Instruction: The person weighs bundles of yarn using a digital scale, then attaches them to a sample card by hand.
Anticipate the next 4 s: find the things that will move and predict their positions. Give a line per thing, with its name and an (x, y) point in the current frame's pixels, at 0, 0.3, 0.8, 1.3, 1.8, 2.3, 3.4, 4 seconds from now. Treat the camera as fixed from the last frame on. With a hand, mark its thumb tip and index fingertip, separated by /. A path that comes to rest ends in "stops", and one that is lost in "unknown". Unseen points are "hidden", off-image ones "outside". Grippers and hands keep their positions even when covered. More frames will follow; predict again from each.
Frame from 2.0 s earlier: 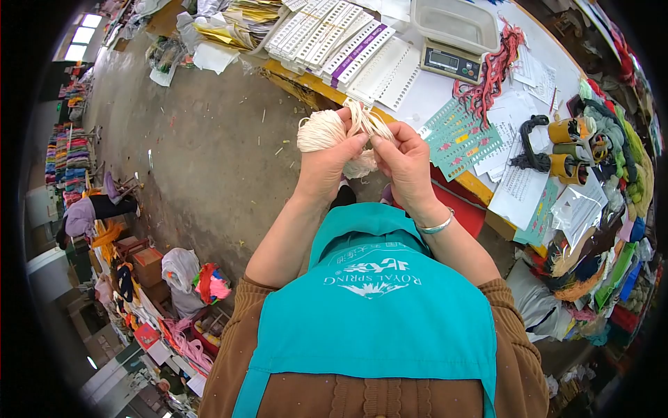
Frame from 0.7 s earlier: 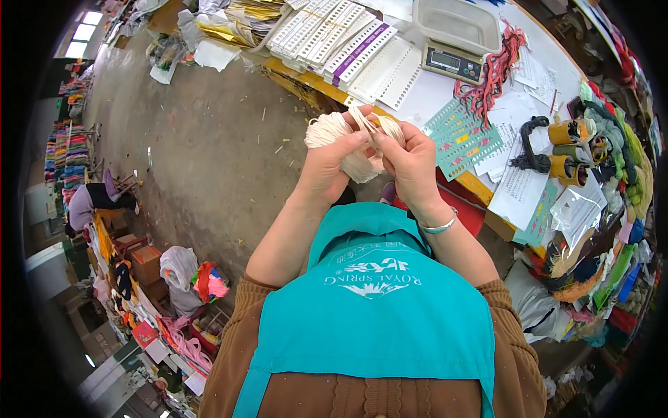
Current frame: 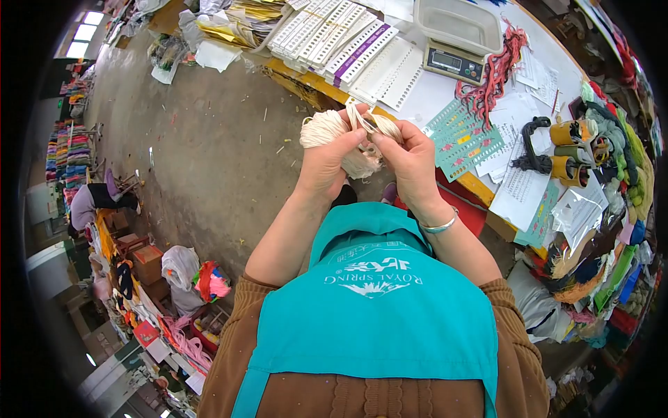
left hand: (361, 132)/(363, 108) (362, 132)/(363, 106) (349, 123)/(362, 114) (360, 129)/(365, 109) (365, 130)/(365, 104) (359, 134)/(365, 113) (339, 117)/(356, 118) (354, 119)/(376, 109)
right hand: (379, 137)/(376, 132) (383, 134)/(381, 129) (369, 135)/(363, 123) (374, 132)/(370, 127) (379, 133)/(376, 134) (392, 127)/(385, 129) (400, 135)/(387, 140) (373, 124)/(366, 116)

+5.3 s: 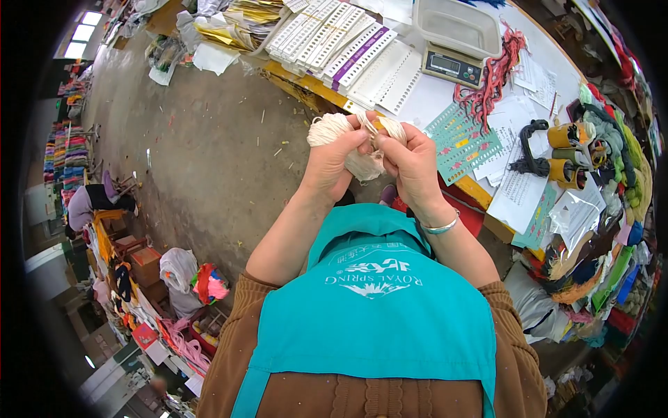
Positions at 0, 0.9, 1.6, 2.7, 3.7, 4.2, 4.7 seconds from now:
large cream yarn bundle: (329, 130) (329, 130) (332, 131) (333, 135) (333, 131) (328, 129) (293, 161)
small cream yarn bundle: (395, 129) (391, 130) (396, 130) (388, 136) (401, 134) (402, 129) (426, 103)
left hand: (363, 133)/(371, 117) (355, 125)/(379, 112) (368, 136)/(372, 112) (348, 125)/(388, 119) (364, 139)/(374, 119) (358, 134)/(367, 127) (237, 146)/(238, 157)
right hand: (382, 137)/(380, 135) (374, 138)/(370, 133) (383, 139)/(380, 135) (370, 144)/(366, 140) (385, 143)/(384, 140) (386, 139)/(385, 134) (476, 68)/(471, 84)

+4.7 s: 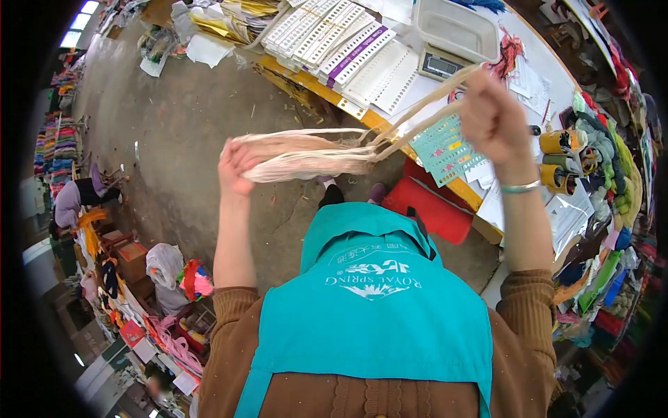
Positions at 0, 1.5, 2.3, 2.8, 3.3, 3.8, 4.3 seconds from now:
large cream yarn bundle: (287, 159) (252, 218) (306, 169) (326, 141) (326, 128) (328, 119) (339, 113)
small cream yarn bundle: (430, 108) (493, 0) (456, 34) (456, 34) (452, 30) (454, 31) (415, 56)
left hand: (229, 142)/(231, 154) (213, 227)/(216, 231) (269, 163)/(288, 164) (309, 142)/(330, 145) (318, 129)/(337, 134) (316, 128)/(340, 127) (329, 132)/(371, 140)

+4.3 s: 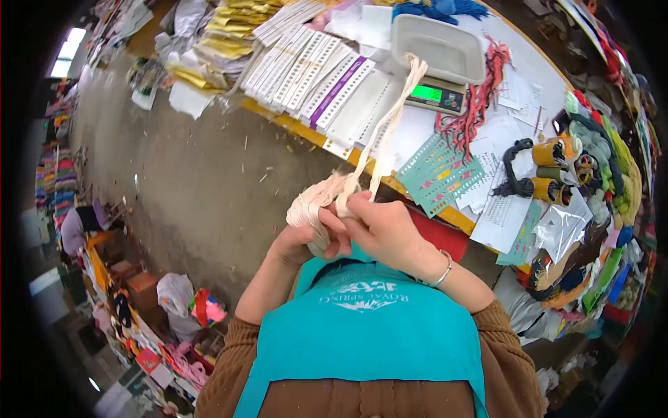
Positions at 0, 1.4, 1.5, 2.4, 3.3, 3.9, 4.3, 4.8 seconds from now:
large cream yarn bundle: (309, 209) (266, 194) (274, 196) (247, 267) (258, 249) (267, 226) (266, 220) (295, 196)
small cream yarn bundle: (381, 134) (320, 151) (321, 150) (492, 25) (451, 46) (451, 56) stops
left hand: (301, 233)/(342, 230) (291, 209)/(302, 171) (299, 212)/(308, 181) (196, 295)/(202, 291) (216, 272)/(222, 270) (233, 241)/(243, 234) (232, 240)/(241, 225) (277, 199)/(293, 180)
right hand: (347, 221)/(355, 219) (314, 190)/(313, 192) (318, 199)/(319, 204) unknown

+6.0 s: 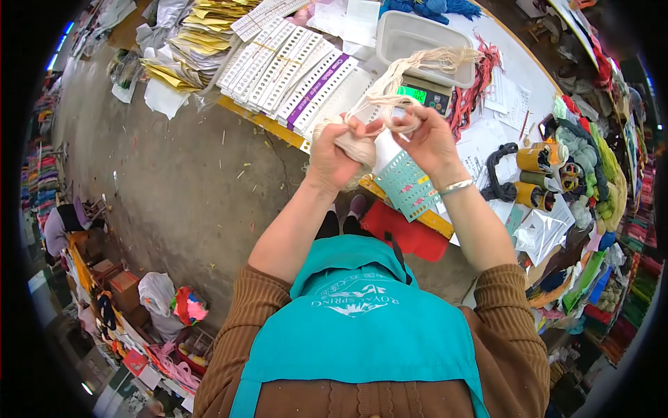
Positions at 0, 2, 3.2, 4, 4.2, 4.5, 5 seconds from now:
large cream yarn bundle: (349, 144) (221, 251) (258, 239) (256, 240) (254, 233) (286, 225) (294, 220)
small cream yarn bundle: (395, 84) (483, 6) (423, 63) (393, 84) (352, 136) (315, 210) (335, 214)
left hand: (348, 124)/(352, 123) (188, 274)/(194, 280) (225, 248)/(233, 240) (234, 233)/(246, 237) (256, 236)/(269, 234) (316, 236)/(322, 246) (330, 227)/(335, 230)
right hand: (418, 106)/(407, 106) outside (456, 103)/(459, 89) (400, 123)/(398, 128) (354, 197)/(339, 200) (331, 235)/(315, 243) (348, 228)/(335, 239)

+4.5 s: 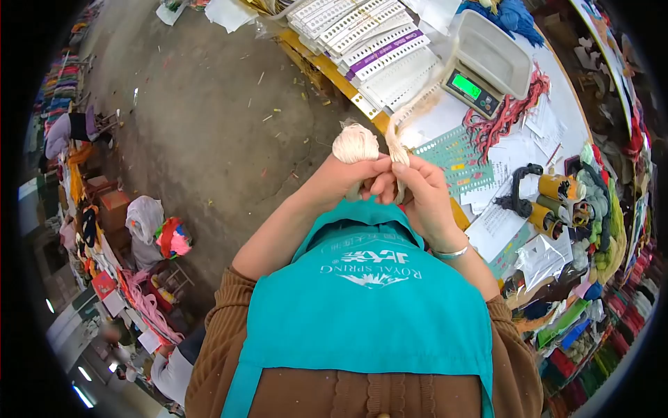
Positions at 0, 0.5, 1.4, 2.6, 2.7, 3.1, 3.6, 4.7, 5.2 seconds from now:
large cream yarn bundle: (355, 143) (367, 139) (257, 173) (174, 249) (179, 250) (207, 202) (224, 180) (247, 176) (197, 229)
small cream yarn bundle: (397, 134) (411, 146) (506, 138) (193, 222) (198, 224) hidden hidden (531, 73) (600, 61)
left hand: (385, 162)/(385, 175) (402, 157)/(405, 162) (152, 177)/(154, 184) (151, 218)/(157, 234) (157, 219)/(161, 234) (208, 207)/(258, 174) (249, 195)/(265, 171) (167, 213)/(171, 217) (170, 215)/(177, 220)
right hand: (401, 164)/(382, 169) (414, 166)/(399, 174) (612, 156)/(609, 156) (206, 235)/(214, 228) (217, 227)/(220, 216) (239, 219)/(243, 213) (274, 191)/(276, 185) unknown

